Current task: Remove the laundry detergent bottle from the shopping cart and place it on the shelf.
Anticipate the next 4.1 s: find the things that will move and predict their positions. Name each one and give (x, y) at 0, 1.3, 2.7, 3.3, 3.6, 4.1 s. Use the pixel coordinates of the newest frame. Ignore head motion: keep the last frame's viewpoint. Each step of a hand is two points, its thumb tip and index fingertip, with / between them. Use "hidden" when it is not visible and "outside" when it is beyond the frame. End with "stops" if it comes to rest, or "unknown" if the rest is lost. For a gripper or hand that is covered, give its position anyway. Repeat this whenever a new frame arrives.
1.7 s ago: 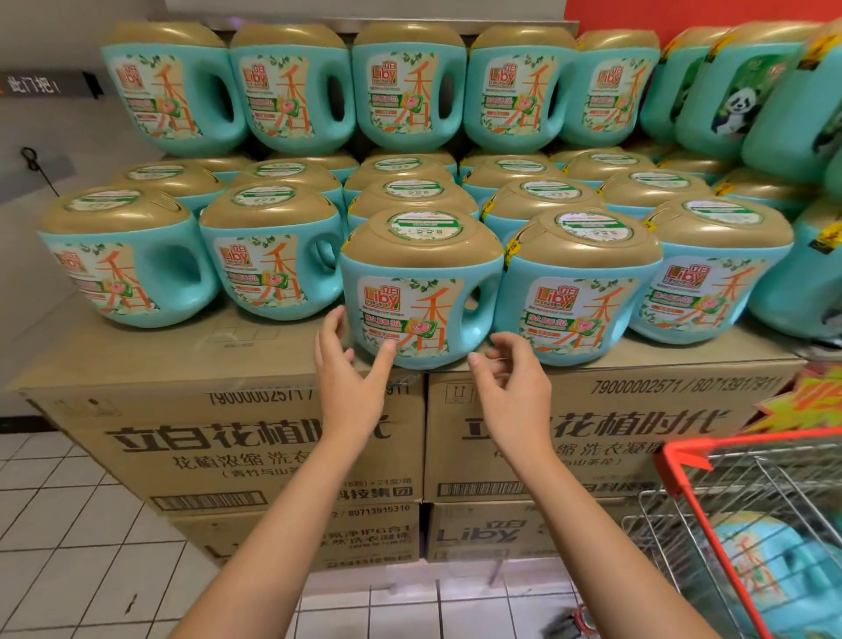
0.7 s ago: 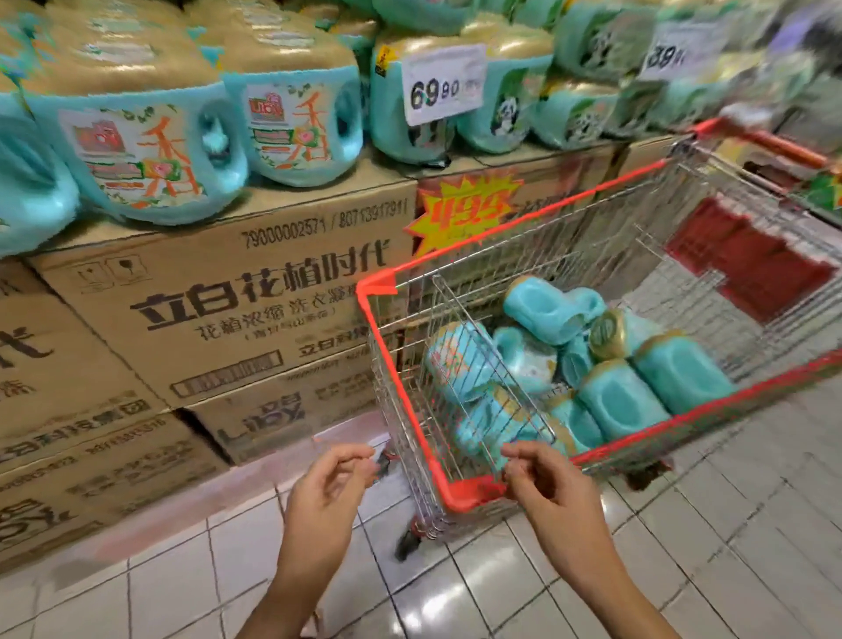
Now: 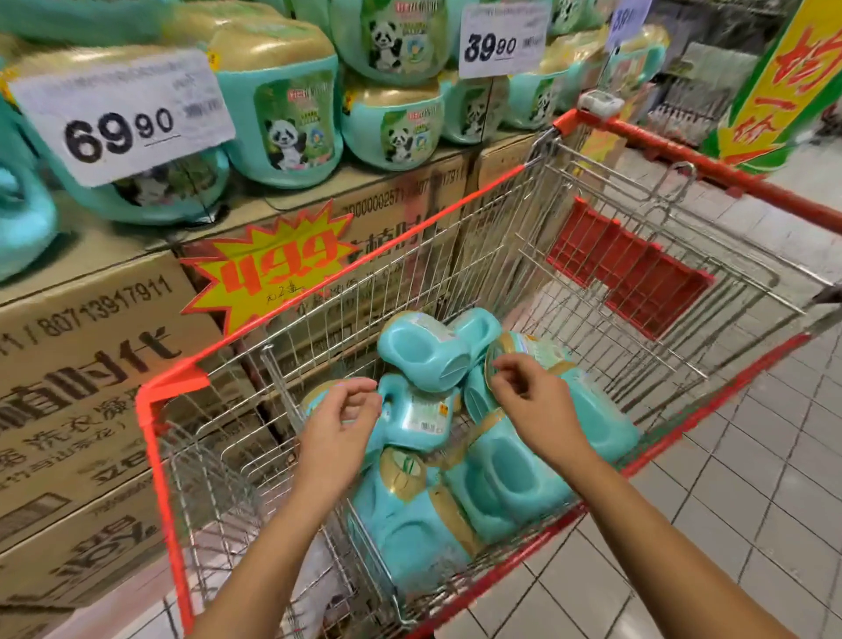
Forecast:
teal detergent bottle with gold lid: (424, 350) (430, 335) (440, 313) (320, 392) (43, 622) hidden
left hand: (377, 393)/(381, 381) (412, 354)/(407, 344) (450, 326)/(364, 285) (269, 444)/(227, 401) outside unknown
right hand: (492, 371)/(487, 361) (465, 330)/(459, 327) (472, 299)/(441, 299) (365, 356)/(336, 357) (100, 557)/(74, 478) unknown

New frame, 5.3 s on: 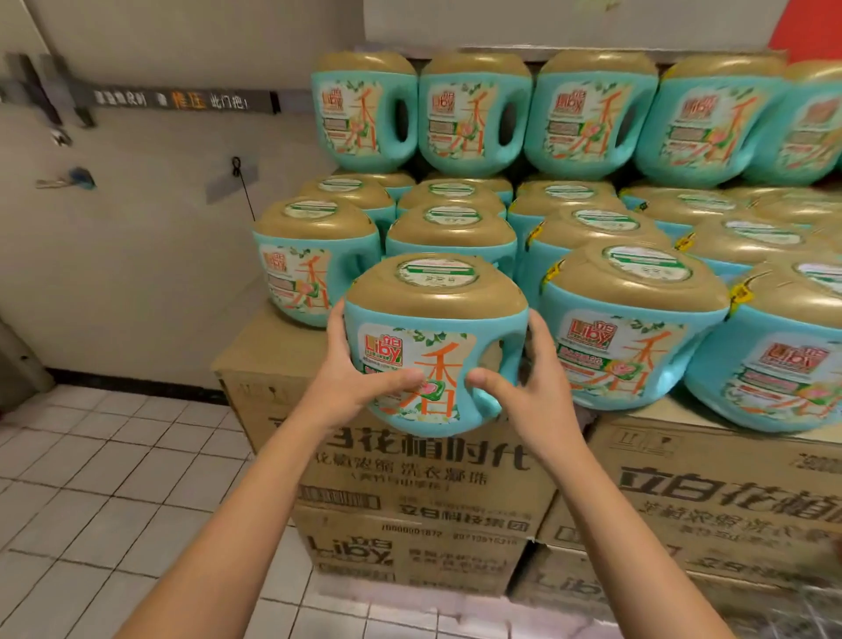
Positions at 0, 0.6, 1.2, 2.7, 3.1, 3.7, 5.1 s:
teal detergent bottle with gold lid: (437, 343) (443, 319) (460, 310) stops
left hand: (419, 385)/(367, 297) (431, 353)/(369, 279) (433, 349)/(373, 315) outside outside outside unknown
right hand: (462, 371)/(504, 305) (471, 347)/(529, 309) (496, 359)/(511, 341) unknown

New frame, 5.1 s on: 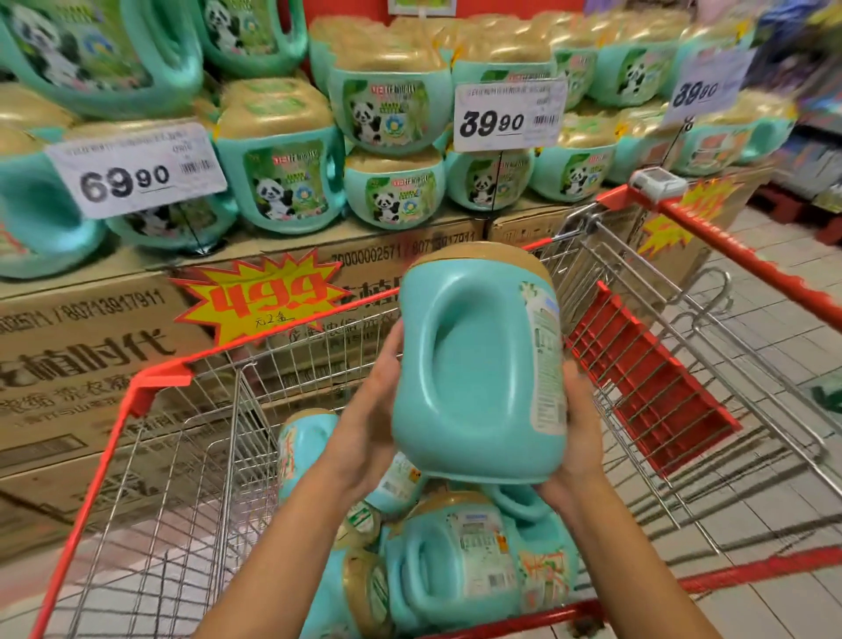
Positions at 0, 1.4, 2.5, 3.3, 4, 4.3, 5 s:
teal detergent bottle with gold lid: (480, 366) (340, 378) hidden outside outside outside outside
left hand: (406, 364)/(436, 350) (271, 423)/(259, 349) unknown
right hand: (542, 365)/(500, 353) (367, 390)/(389, 334) unknown

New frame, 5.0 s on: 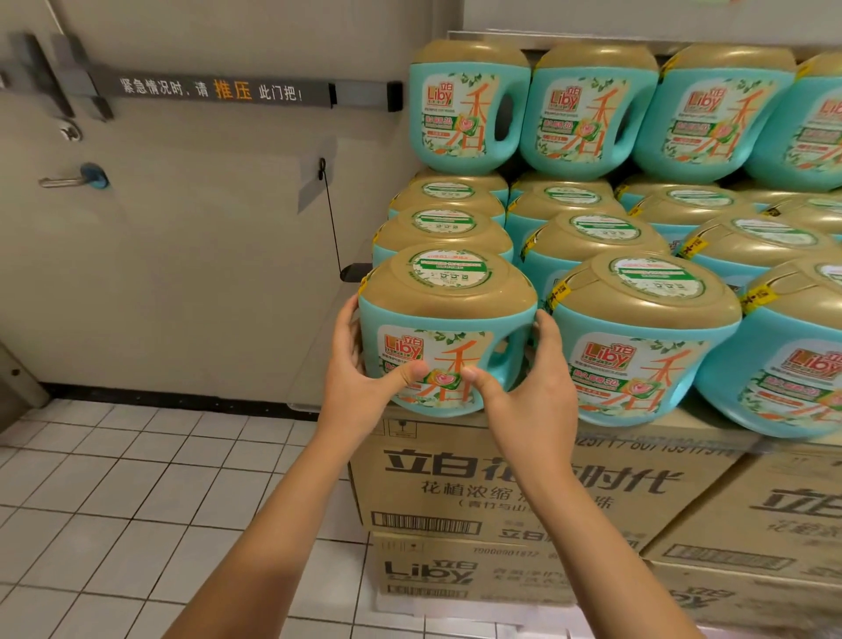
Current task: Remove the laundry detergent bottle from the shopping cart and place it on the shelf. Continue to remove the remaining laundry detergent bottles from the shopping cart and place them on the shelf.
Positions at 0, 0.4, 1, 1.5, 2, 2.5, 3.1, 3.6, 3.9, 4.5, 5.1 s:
left hand: (430, 368)/(372, 294) (389, 424)/(386, 401) outside outside outside unknown
right hand: (462, 366)/(535, 308) (527, 419)/(534, 401) outside unknown

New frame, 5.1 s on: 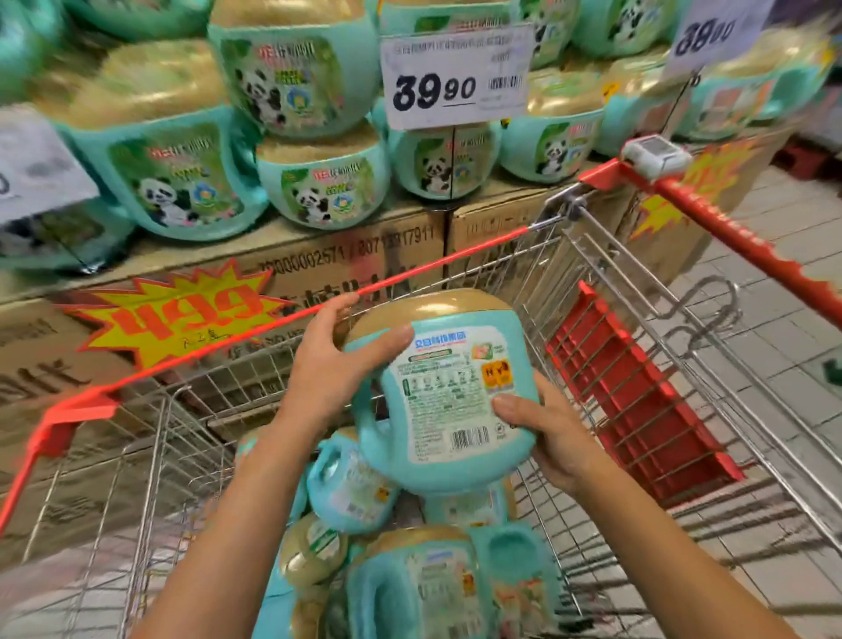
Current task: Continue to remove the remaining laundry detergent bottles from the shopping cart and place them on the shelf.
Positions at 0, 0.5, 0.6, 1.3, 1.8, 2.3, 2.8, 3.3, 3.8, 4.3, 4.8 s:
teal detergent bottle with gold lid: (441, 391) (423, 368) (415, 376) (423, 380) (43, 561) outside outside outside outside outside outside
left hand: (419, 336)/(374, 297) (497, 428)/(357, 319) (472, 418)/(354, 319) (368, 412)/(379, 373) outside outside outside outside outside outside outside
right hand: (488, 419)/(472, 370) (494, 381)/(478, 342) (487, 383)/(472, 342) (464, 395)/(465, 351) (114, 559)/(191, 434) outside outside outside outside outside outside

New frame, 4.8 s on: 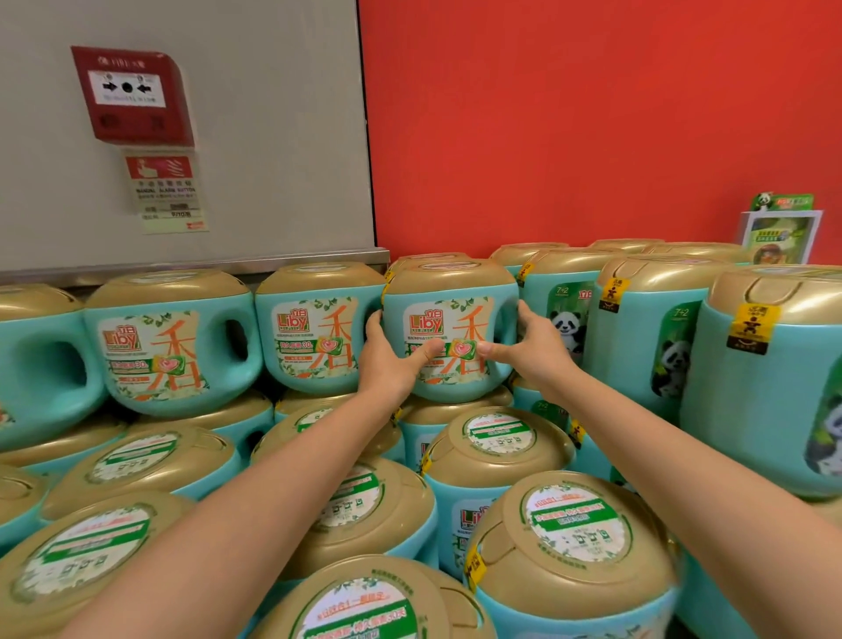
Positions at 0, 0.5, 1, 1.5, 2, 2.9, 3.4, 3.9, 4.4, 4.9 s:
teal detergent bottle with gold lid: (450, 329) (452, 328) (619, 338) stops
left hand: (440, 338)/(377, 310) (446, 333)/(383, 305) (753, 379)/(794, 382) outside outside outside outside outside outside unknown
right hand: (474, 346)/(508, 306) (491, 341)/(501, 325) outside outside outside outside outside outside unknown

